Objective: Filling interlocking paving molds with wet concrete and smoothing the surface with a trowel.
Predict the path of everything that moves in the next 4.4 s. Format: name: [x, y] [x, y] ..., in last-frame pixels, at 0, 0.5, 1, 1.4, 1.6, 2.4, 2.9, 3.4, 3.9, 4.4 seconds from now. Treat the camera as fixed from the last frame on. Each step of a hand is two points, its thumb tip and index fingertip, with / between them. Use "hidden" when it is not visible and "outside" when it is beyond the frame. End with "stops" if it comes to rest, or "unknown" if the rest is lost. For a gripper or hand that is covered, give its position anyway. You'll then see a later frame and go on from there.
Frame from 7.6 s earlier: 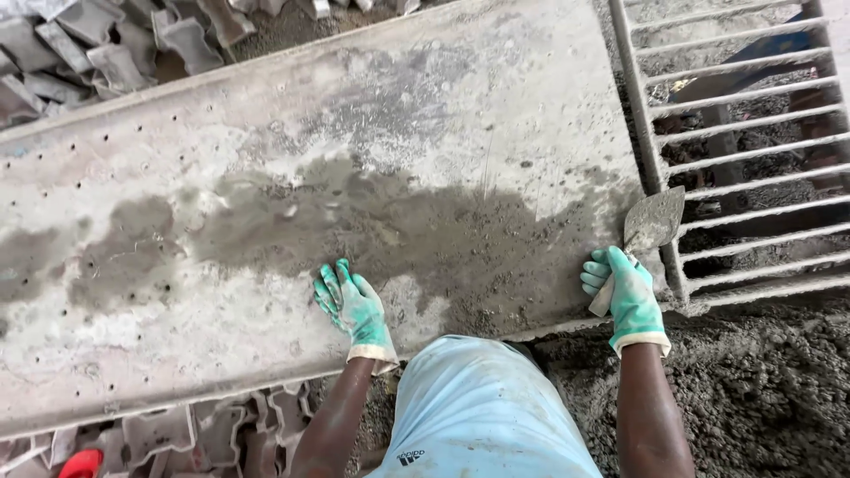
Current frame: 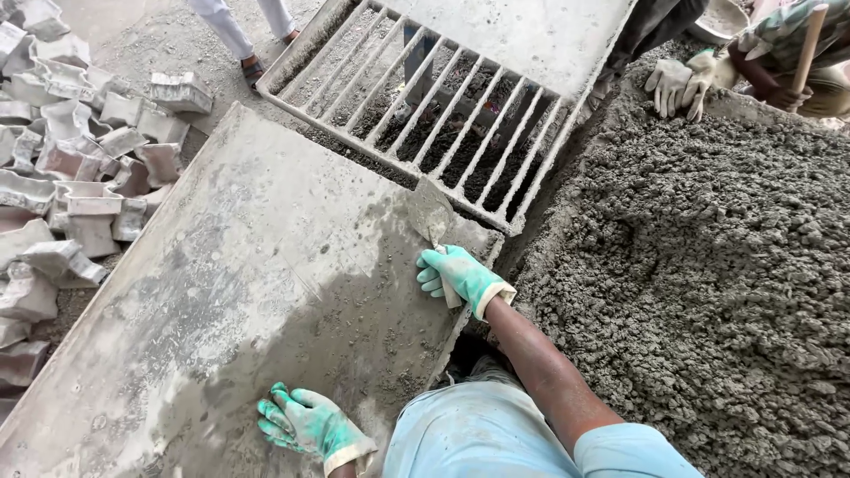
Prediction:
steel trowel with wooden handle: [433, 228] [431, 230] [433, 229] [437, 229] [436, 225] [440, 236] [444, 246] [398, 258] [406, 287] [505, 352]
right hand: [425, 255]/[422, 266] [423, 257]/[421, 269] [423, 257]/[422, 269] [427, 256]/[426, 265] [427, 254]/[426, 263] [432, 260]/[429, 271] [418, 259]/[418, 272] [399, 284]/[402, 296] [398, 301]/[395, 309] [472, 373]/[469, 375]

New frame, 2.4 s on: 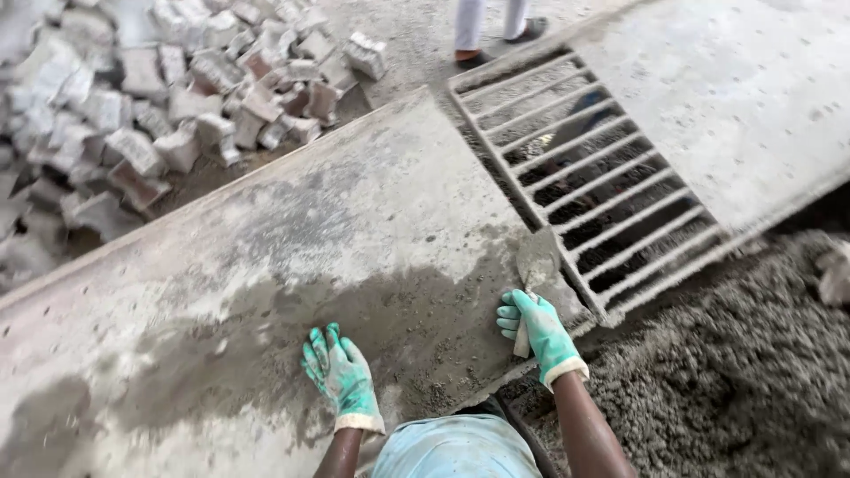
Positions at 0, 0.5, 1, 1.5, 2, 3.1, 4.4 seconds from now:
steel trowel with wooden handle: [534, 275] [529, 285] [483, 273] [476, 302] [542, 415] outside outside
left hand: [343, 340]/[331, 327] [304, 401]/[287, 391] outside [265, 451]/[248, 437] [294, 416]/[284, 393] [316, 406]/[313, 385] [320, 404]/[316, 390]
right hand: [515, 293]/[507, 300] [499, 284]/[492, 295] [471, 297]/[468, 308] [462, 311]/[456, 316] [500, 415]/[495, 414] outside outside

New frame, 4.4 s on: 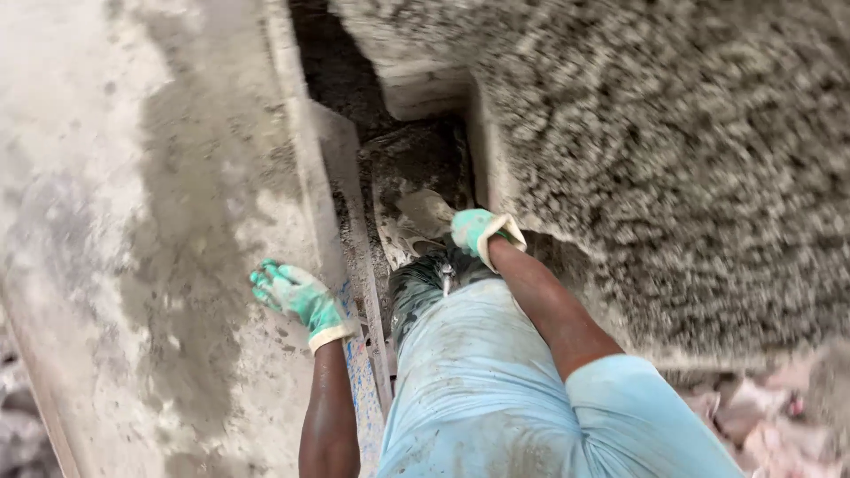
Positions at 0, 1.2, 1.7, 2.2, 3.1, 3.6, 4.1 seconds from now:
steel trowel with wooden handle: [429, 215] [173, 181] [177, 170] [127, 191] hidden hidden [183, 227]
left hand: [282, 265]/[273, 262] [319, 410]/[308, 418] [300, 424]/[294, 429] [300, 416]/[296, 424] [321, 435]/[319, 447] [320, 431]/[317, 441] [304, 424]/[304, 429]
right hand: [460, 235]/[463, 243] [213, 233]/[239, 232] [198, 221]/[220, 227] [158, 235]/[183, 237] unknown

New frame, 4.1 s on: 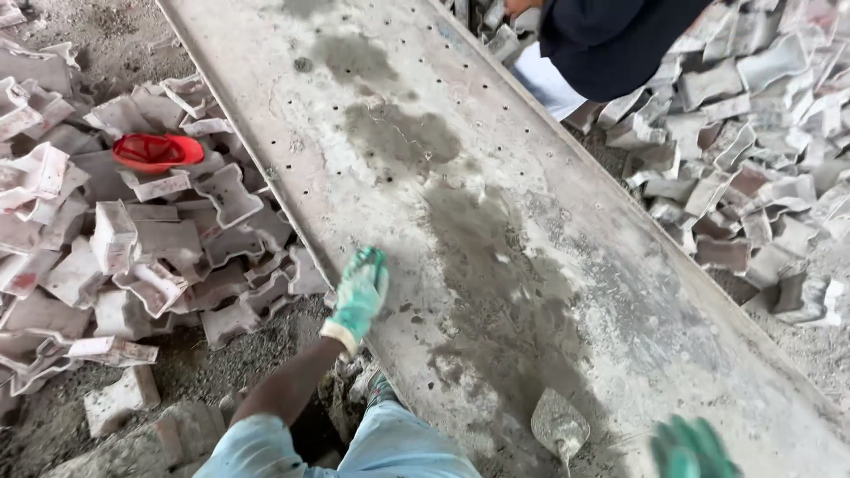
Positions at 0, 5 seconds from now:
left hand: [385, 272]/[382, 260] [542, 379]/[540, 378]

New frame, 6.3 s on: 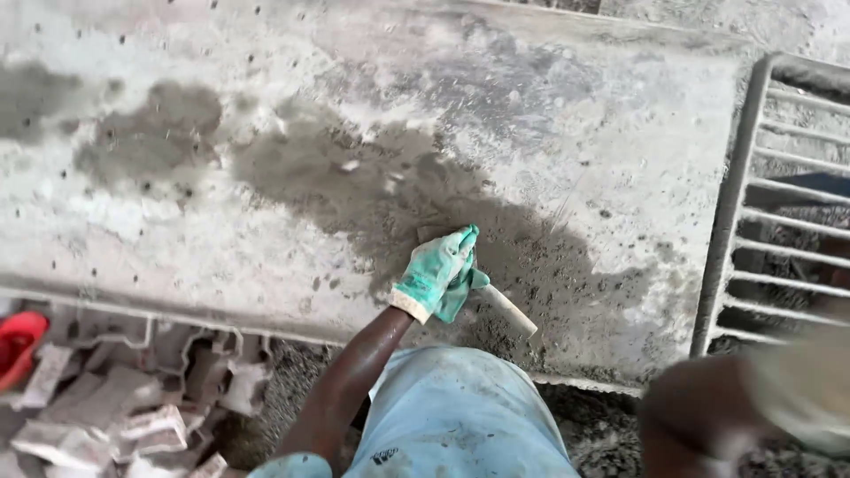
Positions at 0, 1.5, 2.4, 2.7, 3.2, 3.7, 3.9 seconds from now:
green rubber glove with white cuff: [461, 285] [468, 286] [442, 265] [435, 257] [452, 252] [488, 248] [490, 251]
left hand: [472, 240]/[469, 233] [477, 229]/[486, 232] [425, 211]/[436, 212] [409, 208]/[423, 208] [419, 205]/[437, 206] [425, 218]/[443, 221] [438, 242]/[450, 239]
right hand: [669, 101]/[648, 101] [476, 281]/[491, 249] [456, 295]/[462, 267] [445, 313]/[455, 271] [463, 286]/[457, 278] [523, 254]/[494, 251] [524, 252]/[495, 242]

